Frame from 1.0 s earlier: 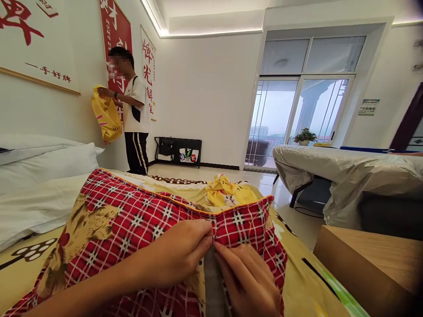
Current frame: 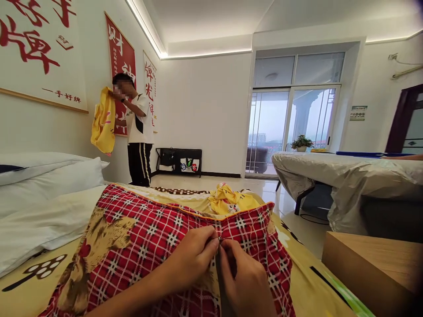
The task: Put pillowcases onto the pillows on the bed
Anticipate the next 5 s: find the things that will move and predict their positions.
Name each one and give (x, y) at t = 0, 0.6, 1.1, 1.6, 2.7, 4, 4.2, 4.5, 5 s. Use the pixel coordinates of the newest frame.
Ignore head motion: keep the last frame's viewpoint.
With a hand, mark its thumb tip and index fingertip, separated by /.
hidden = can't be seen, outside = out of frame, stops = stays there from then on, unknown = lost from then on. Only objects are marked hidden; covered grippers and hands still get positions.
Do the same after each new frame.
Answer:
red plaid pillow: (175, 260) (168, 264) (171, 262) (169, 258) (173, 269) (169, 271) (165, 270) stops
left hand: (220, 239)/(214, 252) (213, 249)/(206, 260) (214, 250)/(207, 263) (224, 228)/(212, 241) (201, 203)/(205, 202) (212, 242)/(209, 239) (219, 291)/(206, 294) (214, 291)/(208, 304) (214, 287)/(211, 299)
right hand: (224, 248)/(219, 252) (220, 257)/(220, 271) (213, 250)/(212, 264) (216, 246)/(221, 262) (215, 280)/(220, 291) unknown

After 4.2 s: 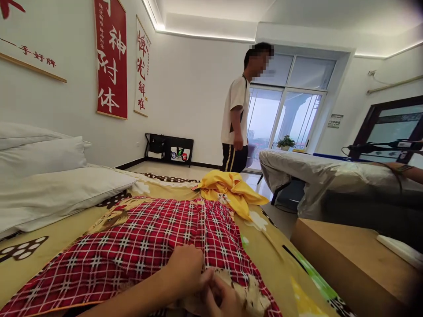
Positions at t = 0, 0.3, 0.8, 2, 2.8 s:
left hand: (210, 266)/(198, 268) (205, 266)/(198, 277) (205, 263)/(200, 273) (205, 266)/(199, 275) (191, 300)/(192, 303)
right hand: (202, 282)/(201, 296) (202, 282)/(203, 298) (202, 292)/(206, 309) (205, 299)/(205, 307) (206, 300)/(204, 312)

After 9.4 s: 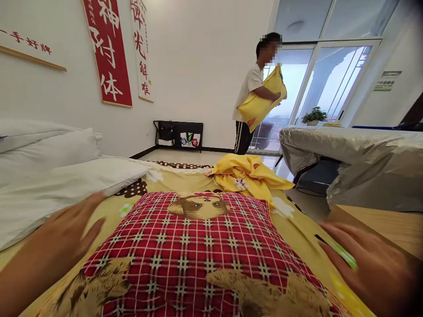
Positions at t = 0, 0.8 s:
red plaid pillow: (195, 255) (201, 248)
left hand: (106, 222)/(107, 198) (200, 206)/(200, 201)
right hand: (325, 246)/(319, 231) (237, 211)/(228, 209)

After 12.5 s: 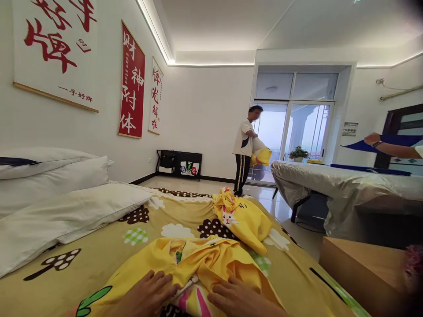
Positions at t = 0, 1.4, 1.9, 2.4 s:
yellow rabbit pillowcase: (192, 273) (191, 258) (227, 266) (219, 229)
left hand: (157, 313)/(179, 294) outside (164, 273)/(167, 249) (143, 222)/(150, 210)
right hand: (221, 313)/(208, 307) (263, 217)/(255, 216) (301, 216)/(294, 208) (313, 218)/(302, 212)

